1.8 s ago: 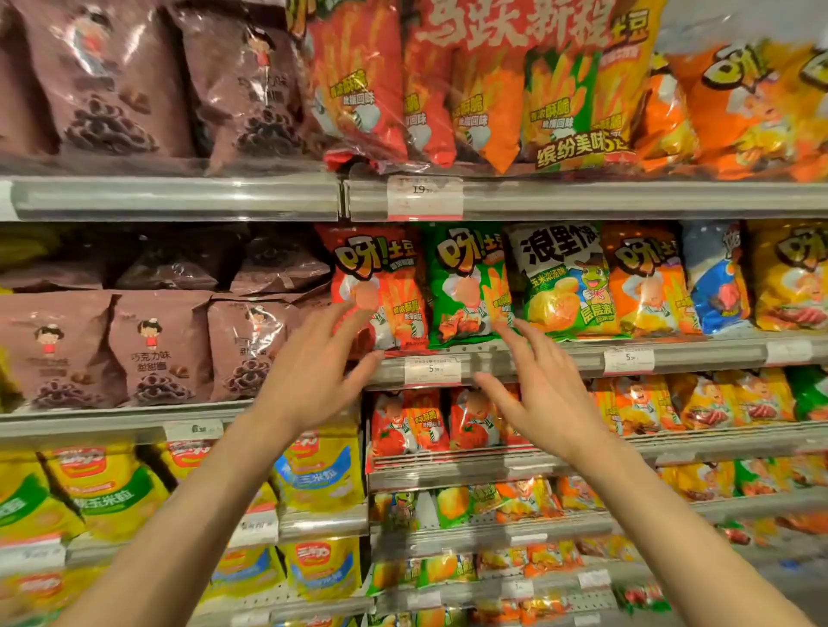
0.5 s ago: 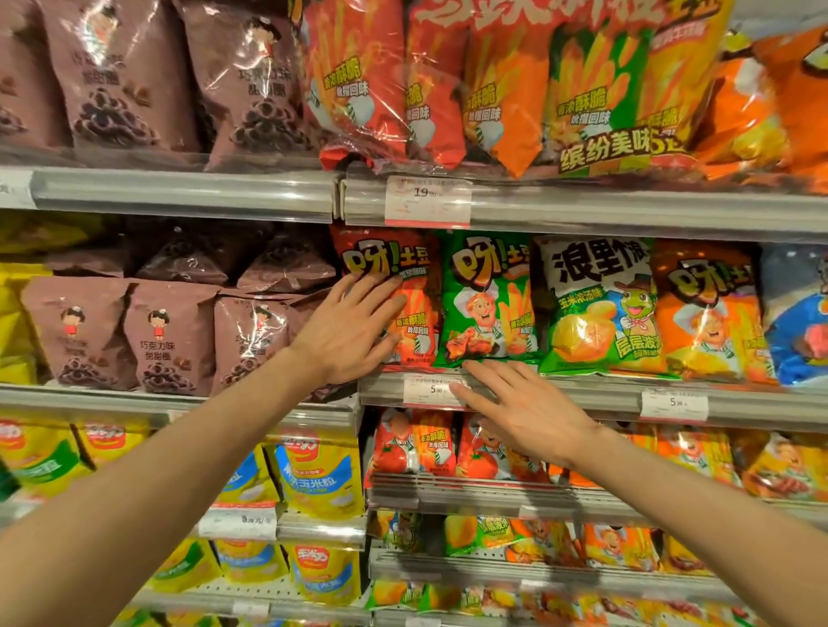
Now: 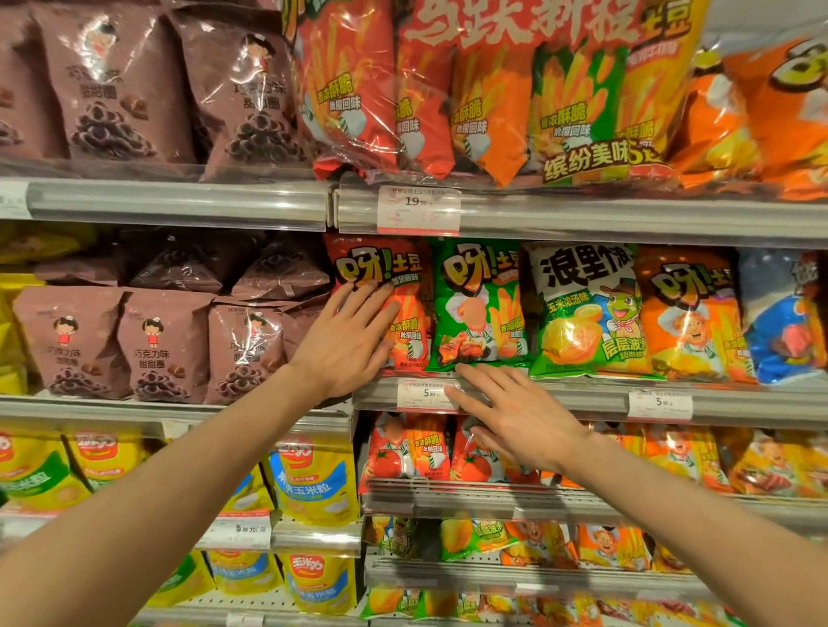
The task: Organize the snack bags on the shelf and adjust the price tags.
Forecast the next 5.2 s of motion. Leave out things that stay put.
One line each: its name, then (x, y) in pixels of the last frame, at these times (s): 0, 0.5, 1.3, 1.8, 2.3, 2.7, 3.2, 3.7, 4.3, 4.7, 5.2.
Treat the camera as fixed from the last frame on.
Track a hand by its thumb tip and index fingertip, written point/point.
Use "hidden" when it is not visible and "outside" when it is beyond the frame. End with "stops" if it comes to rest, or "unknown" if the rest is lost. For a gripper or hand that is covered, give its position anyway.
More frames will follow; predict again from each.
left hand: (393, 340)/(391, 305) (413, 380)/(405, 386) (429, 385)/(431, 430) (428, 387)/(427, 437) (488, 452)/(478, 429) (632, 513)/(619, 489) (688, 468)/(660, 465) (656, 402)/(657, 414) (664, 397)/(660, 411) stops
right hand: (475, 431)/(456, 387) (493, 339)/(515, 285) (482, 344)/(509, 291) (483, 355)/(513, 301) (552, 471)/(573, 429) (739, 532)/(731, 509) outside (746, 386)/(745, 344) (715, 371)/(714, 325) (722, 370)/(715, 322) (655, 339)/(637, 294)

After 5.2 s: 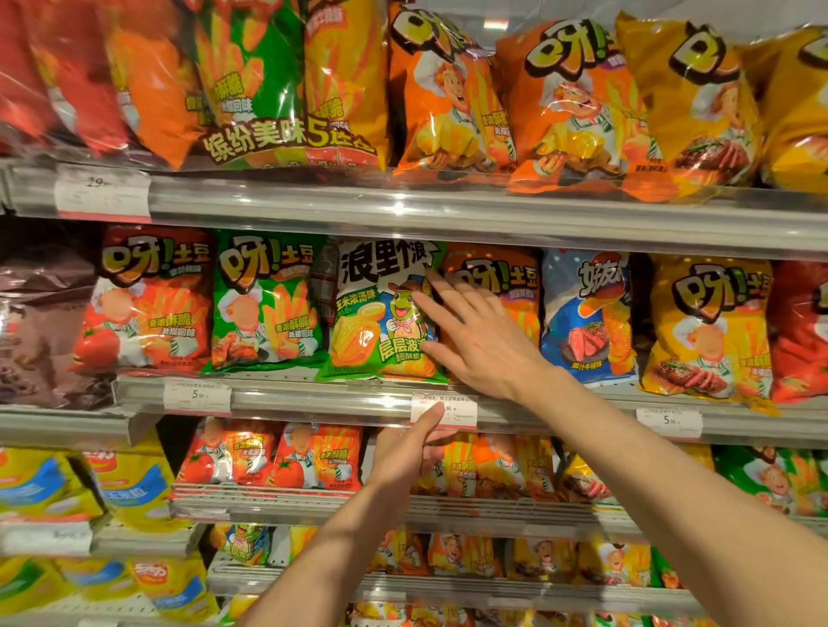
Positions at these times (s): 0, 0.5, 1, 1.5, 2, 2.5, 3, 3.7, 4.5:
left hand: (445, 404)/(450, 418) (445, 406)/(452, 432) (447, 406)/(449, 436) (439, 406)/(450, 437) (552, 524)/(537, 519) (675, 503)/(654, 496) (642, 421)/(646, 435) (639, 434)/(634, 478) (597, 410)/(581, 372)
right hand: (424, 341)/(420, 292) (418, 344)/(410, 302) (454, 351)/(465, 299) (523, 467)/(560, 420) (638, 530)/(644, 489) (802, 533)/(789, 499) (711, 454)/(714, 420) (694, 449)/(699, 416) (695, 442)/(688, 415)

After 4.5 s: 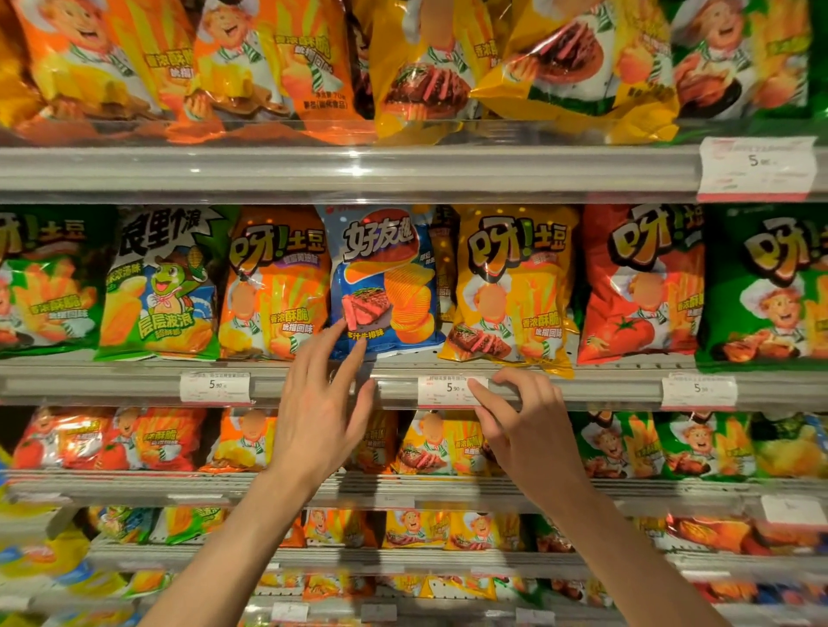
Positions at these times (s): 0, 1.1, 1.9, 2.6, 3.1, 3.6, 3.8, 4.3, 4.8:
left hand: (368, 381)/(357, 342) (450, 387)/(469, 404) (452, 384)/(467, 400) (453, 385)/(469, 406) (451, 384)/(468, 403) (449, 394)/(458, 431) (446, 388)/(450, 433) (553, 413)/(560, 433) (684, 403)/(681, 420)
right hand: (487, 410)/(479, 382) (503, 328)/(542, 268) (500, 327)/(530, 270) (502, 332)/(529, 271) (500, 331)/(529, 271) (520, 390)/(548, 342) (536, 417)/(549, 371) (651, 412)/(649, 387) (748, 403)/(748, 381)

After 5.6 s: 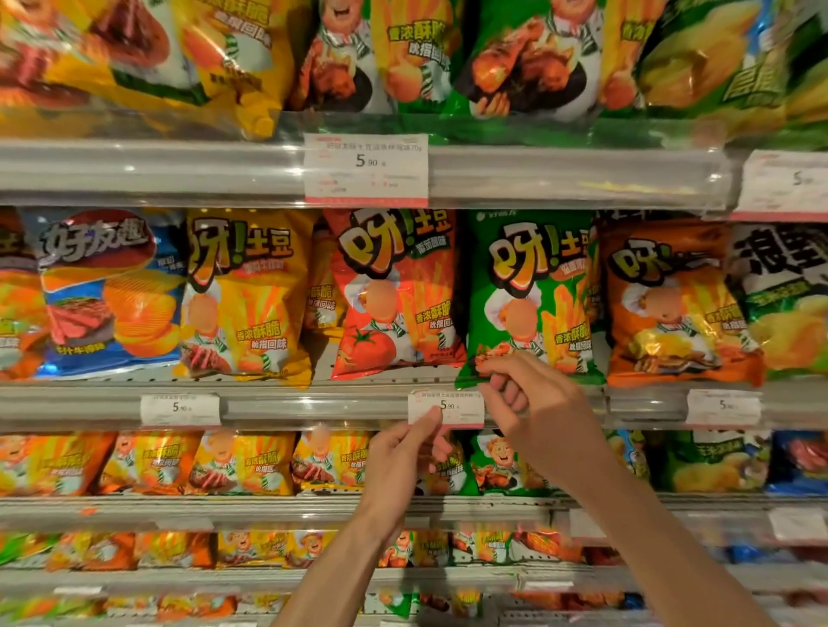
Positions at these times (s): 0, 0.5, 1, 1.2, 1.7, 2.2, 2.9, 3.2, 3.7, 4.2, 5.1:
left hand: (438, 410)/(452, 442) (434, 409)/(454, 438) (435, 410)/(453, 439) (433, 410)/(451, 441) (454, 409)/(468, 445) (452, 407)/(467, 451) (443, 430)/(457, 445) (461, 489)/(454, 458) (612, 505)/(592, 466) (768, 483)/(724, 448) (718, 405)/(719, 419)
right hand: (485, 388)/(479, 369) (409, 324)/(432, 264) (408, 325)/(432, 268) (462, 303)/(472, 263) (521, 343)/(561, 285) (519, 341)/(562, 283) (517, 396)/(573, 344) (525, 521)/(568, 463) (712, 540)/(710, 498) outside (728, 328)/(728, 273)

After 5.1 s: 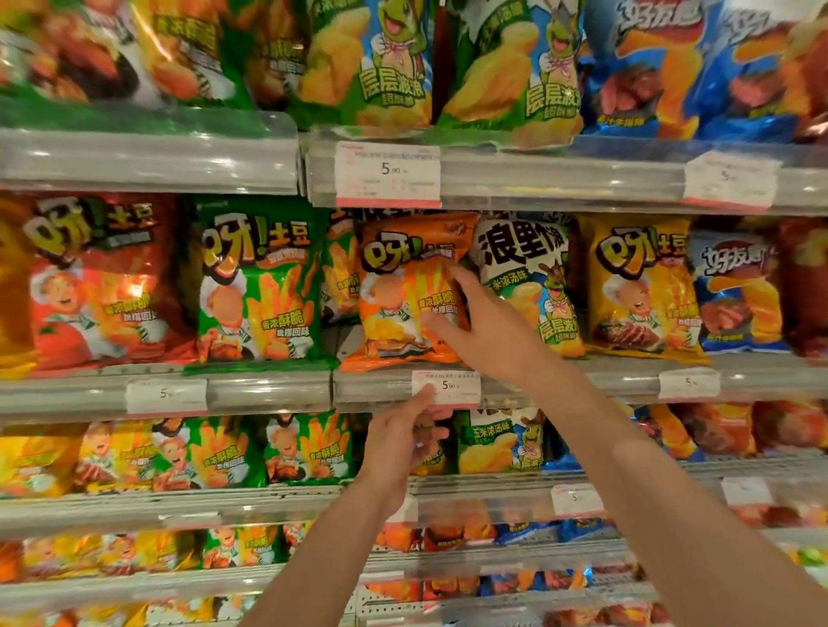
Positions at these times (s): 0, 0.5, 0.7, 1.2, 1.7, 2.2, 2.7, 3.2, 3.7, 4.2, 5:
left hand: (432, 386)/(446, 400) (431, 386)/(447, 402) (431, 385)/(447, 400) (441, 392)/(456, 401) (451, 389)/(465, 398) (452, 388)/(464, 397) (449, 414)/(459, 419) (504, 481)/(487, 447) (676, 444)/(654, 425) (675, 384)/(688, 399) (667, 375)/(663, 396)
right hand: (423, 312)/(446, 263) (416, 317)/(440, 248) (410, 318)/(435, 254) (491, 300)/(508, 256) (518, 321)/(555, 258) (505, 320)/(542, 259) (531, 396)/(564, 344) (599, 510)/(616, 462) (795, 453)/(772, 421) (765, 396)/(766, 363) (728, 378)/(720, 357)

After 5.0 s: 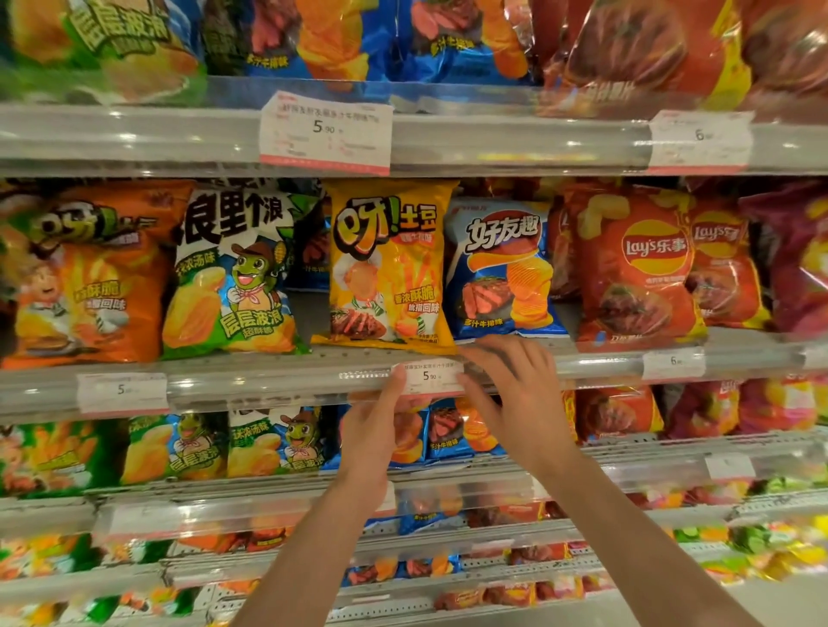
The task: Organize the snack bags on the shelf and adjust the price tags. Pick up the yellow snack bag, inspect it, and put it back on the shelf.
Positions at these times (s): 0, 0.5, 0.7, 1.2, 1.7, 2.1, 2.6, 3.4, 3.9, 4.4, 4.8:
left hand: (401, 368)/(416, 390) (405, 375)/(425, 393) (407, 374)/(426, 394) (406, 372)/(425, 392) (404, 373)/(424, 392) (405, 373)/(426, 392) (407, 375)/(426, 401) (403, 383)/(424, 406) (350, 373)/(346, 360) (364, 283)/(355, 240) (361, 273)/(343, 231)
right hand: (466, 371)/(467, 347) (467, 353)/(469, 349) (461, 329)/(470, 301) (391, 305)/(403, 229) (458, 281)/(473, 239) (483, 303)/(518, 255) (470, 306)/(503, 244) (474, 306)/(512, 249) (478, 337)/(508, 289) (418, 289)/(448, 242) (401, 291)/(424, 240)

